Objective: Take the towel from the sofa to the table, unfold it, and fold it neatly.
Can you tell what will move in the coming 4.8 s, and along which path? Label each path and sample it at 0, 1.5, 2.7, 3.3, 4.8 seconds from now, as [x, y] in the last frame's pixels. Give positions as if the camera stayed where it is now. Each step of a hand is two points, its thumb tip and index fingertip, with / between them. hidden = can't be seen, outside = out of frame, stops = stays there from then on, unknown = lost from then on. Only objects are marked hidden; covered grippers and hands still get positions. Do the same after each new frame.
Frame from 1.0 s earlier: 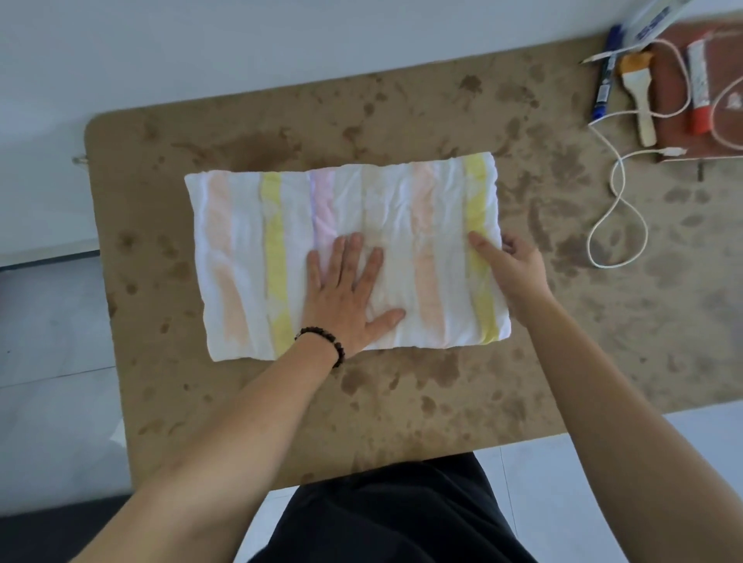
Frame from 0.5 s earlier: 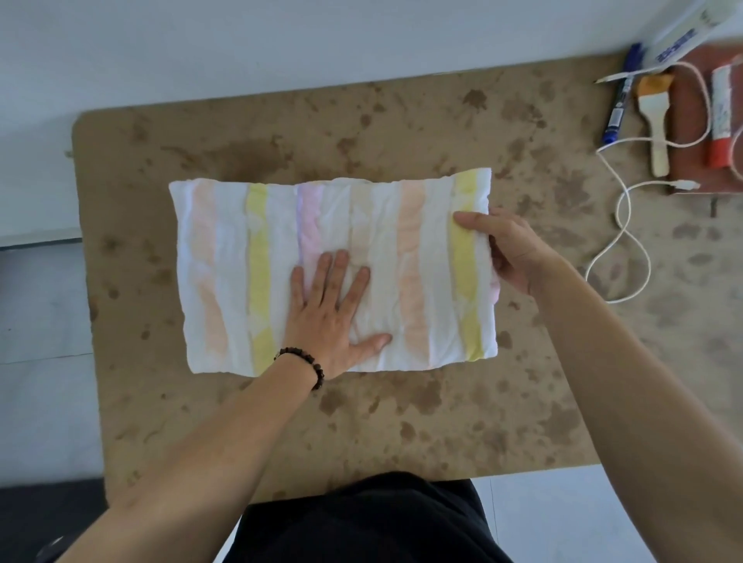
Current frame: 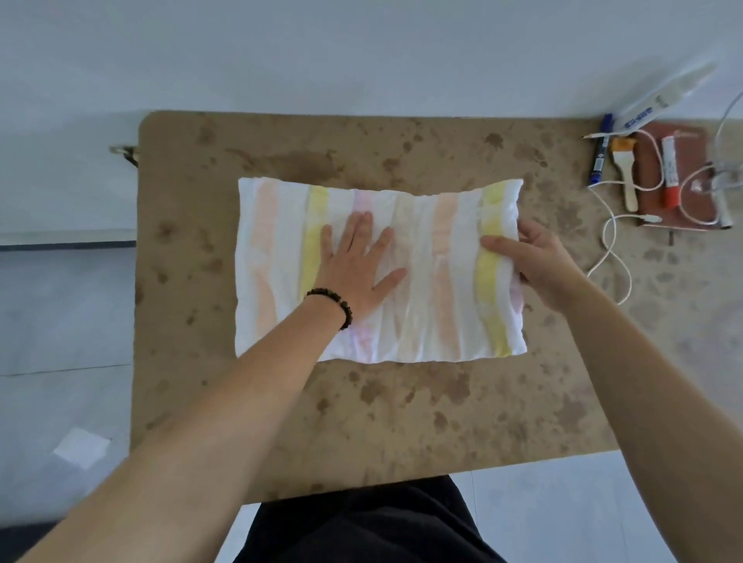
white towel with pastel stripes: [381, 272] [312, 269] outside hidden outside
left hand: [401, 267]/[383, 224] [281, 225]/[258, 246] outside unknown
right hand: [482, 241]/[484, 226] [337, 251]/[367, 254] outside unknown

